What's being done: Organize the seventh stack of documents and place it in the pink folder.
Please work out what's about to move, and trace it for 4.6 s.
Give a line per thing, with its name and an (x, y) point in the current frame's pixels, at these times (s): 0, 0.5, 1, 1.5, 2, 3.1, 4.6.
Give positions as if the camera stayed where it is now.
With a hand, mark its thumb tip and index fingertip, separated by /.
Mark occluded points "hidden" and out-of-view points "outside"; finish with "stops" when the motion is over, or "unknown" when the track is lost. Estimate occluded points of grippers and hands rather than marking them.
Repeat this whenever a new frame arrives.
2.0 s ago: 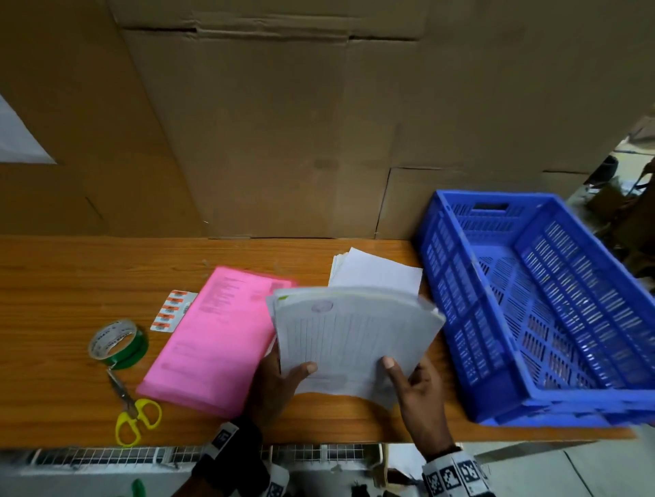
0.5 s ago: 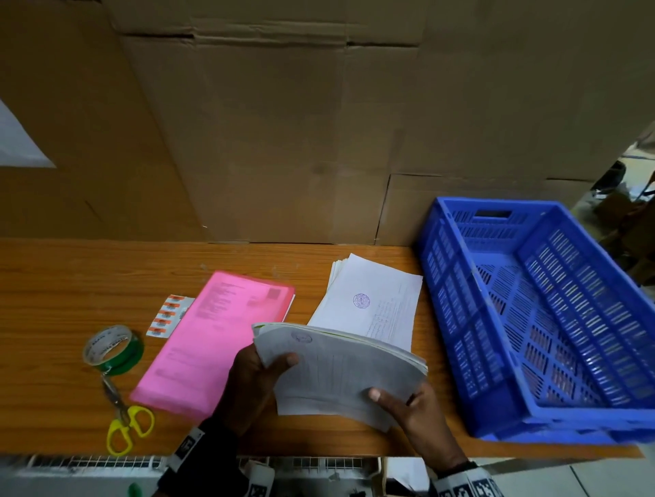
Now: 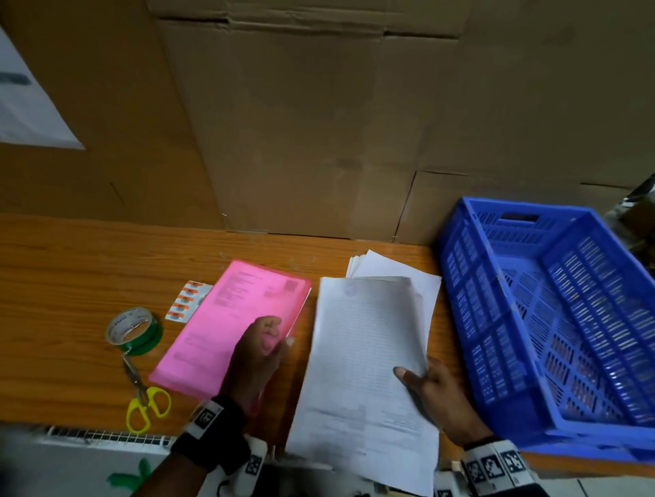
thick stack of white documents: (364, 374) (353, 375) (303, 357) (312, 334) (304, 347) (284, 331) (276, 345)
pink plastic folder: (233, 330) (227, 325) (225, 316) (226, 322) (228, 326) (224, 319) (227, 326)
left hand: (291, 338)/(281, 323) (241, 349)/(250, 327) (244, 344)/(256, 340) (253, 369)/(260, 361) (245, 384)/(259, 358) (250, 365)/(271, 333) (256, 345)/(281, 309)
right hand: (395, 368)/(392, 366) (380, 370)/(376, 365) (326, 344)/(321, 344) (340, 330)/(342, 331) (319, 338)/(322, 333) (274, 342)/(272, 329) (284, 322)/(272, 323)

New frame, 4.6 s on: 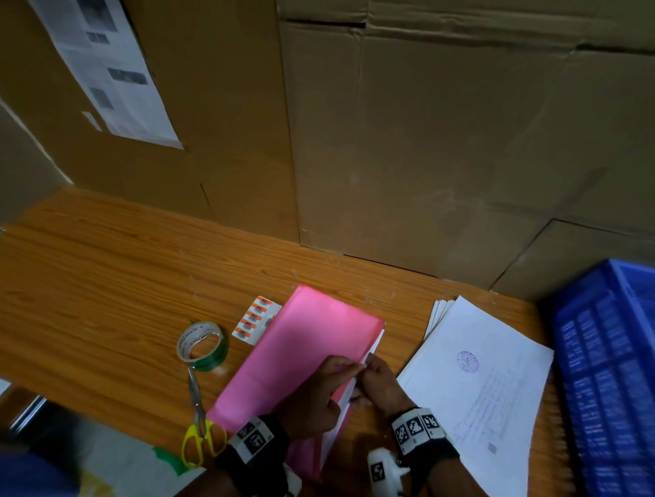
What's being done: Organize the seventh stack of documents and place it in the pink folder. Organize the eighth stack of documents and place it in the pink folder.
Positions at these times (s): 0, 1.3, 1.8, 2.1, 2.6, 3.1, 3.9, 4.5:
thick stack of white documents: (346, 398) (355, 386) (356, 387) (350, 391) (349, 398) hidden hidden hidden
pink plastic folder: (297, 364) (300, 372) (299, 374) (298, 374) (295, 375) (335, 351) stops
white sheet with round purple stamp: (478, 389) (478, 389) (478, 389) (478, 389) (478, 389) (472, 385) (472, 378) (419, 349)
invoice with bottom-left QR code: hidden hidden hidden hidden hidden hidden (555, 379) (496, 398)
left hand: (329, 400)/(361, 363) (324, 435)/(347, 403) (325, 432)/(349, 412) (315, 430)/(341, 408) (325, 420)/(342, 395) (389, 364)/(402, 359) (435, 373)/(444, 332) (382, 347)/(397, 323)
right hand: (358, 371)/(344, 368) (323, 436)/(318, 441) (318, 449)/(309, 449) (316, 436)/(318, 454) (339, 442)/(334, 441) (483, 413)/(528, 426) (517, 418)/(514, 415) (532, 424)/(545, 418)

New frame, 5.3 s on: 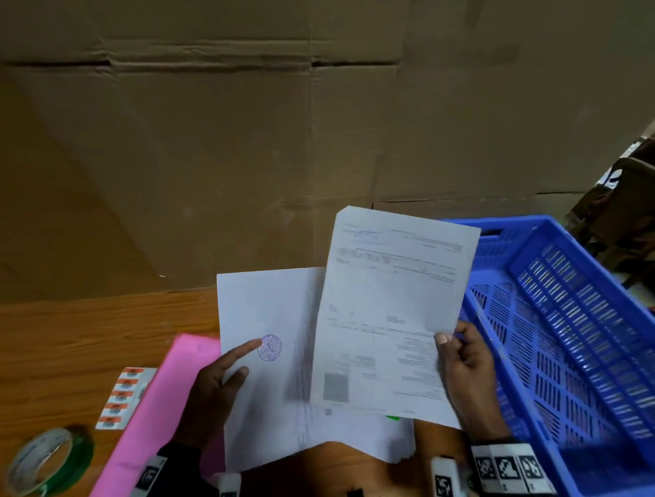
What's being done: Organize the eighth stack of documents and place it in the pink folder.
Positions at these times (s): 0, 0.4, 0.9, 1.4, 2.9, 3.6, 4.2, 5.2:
invoice with bottom-left QR code: (391, 318) (311, 366) (256, 364) (266, 364) hidden hidden hidden hidden
printed form with green sticker: (379, 432) (379, 432) (376, 371) (380, 371) (265, 359) hidden hidden hidden
invoice with top-right QR code: hidden hidden hidden hidden (376, 369) (324, 352) (262, 360) hidden
invoice with bottom-left QR code: hidden hidden hidden hidden hidden (402, 320) (377, 369) (321, 340)
left hand: (248, 365)/(257, 340) (274, 365)/(273, 352) (228, 366)/(193, 315) (233, 367)/(245, 348) (231, 360)/(219, 318) (249, 350)/(275, 335) (227, 362)/(201, 309) (245, 342)/(267, 329)
right hand: (441, 335)/(440, 335) (362, 359)/(361, 357) (406, 378)/(424, 352) (415, 370)/(426, 378) (415, 367)/(421, 370) (373, 341)/(371, 334) (403, 382)/(418, 362) (370, 343)/(366, 333)

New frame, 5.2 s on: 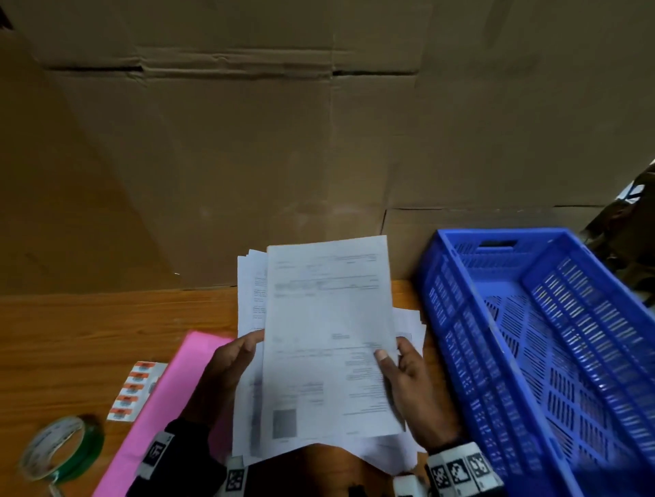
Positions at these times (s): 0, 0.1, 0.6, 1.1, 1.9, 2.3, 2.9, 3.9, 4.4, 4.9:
invoice with bottom-left QR code: (330, 343) (314, 351) (271, 358) (274, 356) hidden hidden hidden hidden hidden hidden
document with green sticker and QR code: (409, 330) (409, 330) (374, 379) (411, 317) (281, 363) (276, 364) (275, 362) (276, 364) (275, 363) (265, 357)
papers with blue logistics letterhead: hidden hidden hidden (370, 425) (377, 376) (378, 377) (389, 368) (377, 379) (370, 375) (387, 303)
left hand: (256, 340)/(277, 330) (273, 346)/(274, 332) (229, 355)/(209, 302) (239, 352)/(258, 329) (245, 363)/(239, 328) (247, 360)/(208, 306) (241, 360)/(258, 342) (242, 363)/(260, 344) (241, 362)/(255, 342) (241, 351)/(255, 332)
right hand: (378, 349)/(374, 339) (363, 352)/(360, 346) (405, 386)/(429, 373) (450, 340)/(448, 345) (383, 383)/(409, 368) (413, 384)/(428, 372) (434, 363)/(439, 370) (411, 367)/(416, 376) (386, 377)/(390, 372) (435, 319)/(433, 297)

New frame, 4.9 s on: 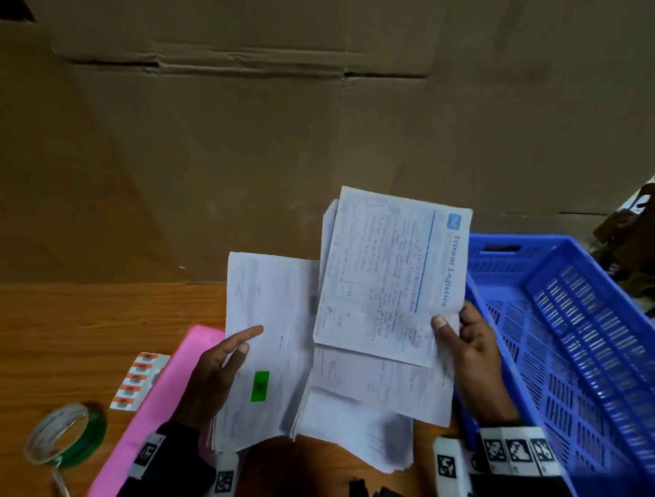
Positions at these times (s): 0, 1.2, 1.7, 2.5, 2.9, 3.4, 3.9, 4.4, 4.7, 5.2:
papers with blue logistics letterhead: (391, 302) (271, 341) (270, 347) hidden hidden hidden hidden hidden hidden hidden
lightly printed white invoice: (363, 428) (363, 428) (387, 364) (303, 347) (280, 346) (284, 347) hidden hidden hidden hidden
white form with sideways table: hidden hidden hidden (389, 340) (378, 382) (424, 309) (322, 354) (285, 346) (289, 349) (282, 342)
sheet with header logo and QR code: hidden hidden hidden hidden hidden (373, 427) (373, 427) (377, 381) (384, 378) (412, 308)
left hand: (246, 344)/(259, 326) (238, 344)/(210, 297) (236, 346)/(249, 323) (268, 347)/(270, 325) (251, 350)/(246, 312) (256, 345)/(268, 322) (282, 349)/(263, 326) (253, 342)/(239, 301) (252, 341)/(261, 311) (259, 330)/(275, 320)
right hand: (438, 320)/(436, 298) (393, 387)/(430, 377) (433, 356)/(432, 355) (375, 354)/(377, 358) (405, 381)/(425, 375) (468, 321)/(466, 312) (370, 347)/(369, 342) (403, 386)/(420, 391) (414, 382)/(424, 388) (465, 324)/(467, 323)

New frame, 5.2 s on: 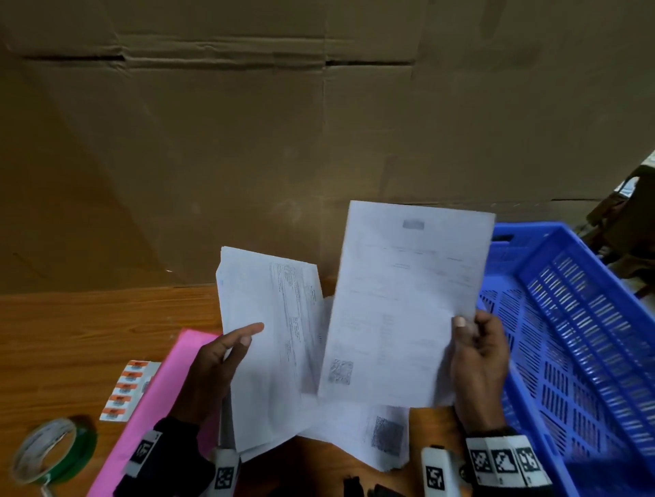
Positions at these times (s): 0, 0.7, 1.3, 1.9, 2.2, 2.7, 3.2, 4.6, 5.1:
sheet with header logo and QR code: (405, 305) (274, 352) (273, 352) hidden hidden hidden hidden hidden hidden
form with two purple stamps: (366, 428) (366, 428) (399, 347) (312, 362) (287, 359) (291, 362) (283, 350) hidden hidden
invoice with top-right QR code: hidden hidden (368, 430) (368, 430) (368, 430) (380, 378) (419, 294) (278, 357) (276, 354)
invoice with bottom-left QR code: hidden hidden hidden hidden hidden hidden (374, 426) (380, 376) (418, 300)
left hand: (248, 336)/(264, 324) (246, 348)/(242, 325) (242, 353)/(256, 331) (275, 348)/(278, 342) (249, 347)/(253, 325) (257, 346)/(224, 294) (253, 339)/(271, 321) (252, 352)/(220, 299) (251, 344)/(263, 324)
right hand: (460, 319)/(461, 318) (386, 385)/(423, 370) (450, 345)/(446, 347) (359, 353)/(357, 344) (380, 383)/(400, 369) (415, 377)/(423, 384) (478, 306)/(475, 299) (408, 372)/(422, 367) (464, 307)/(465, 298)

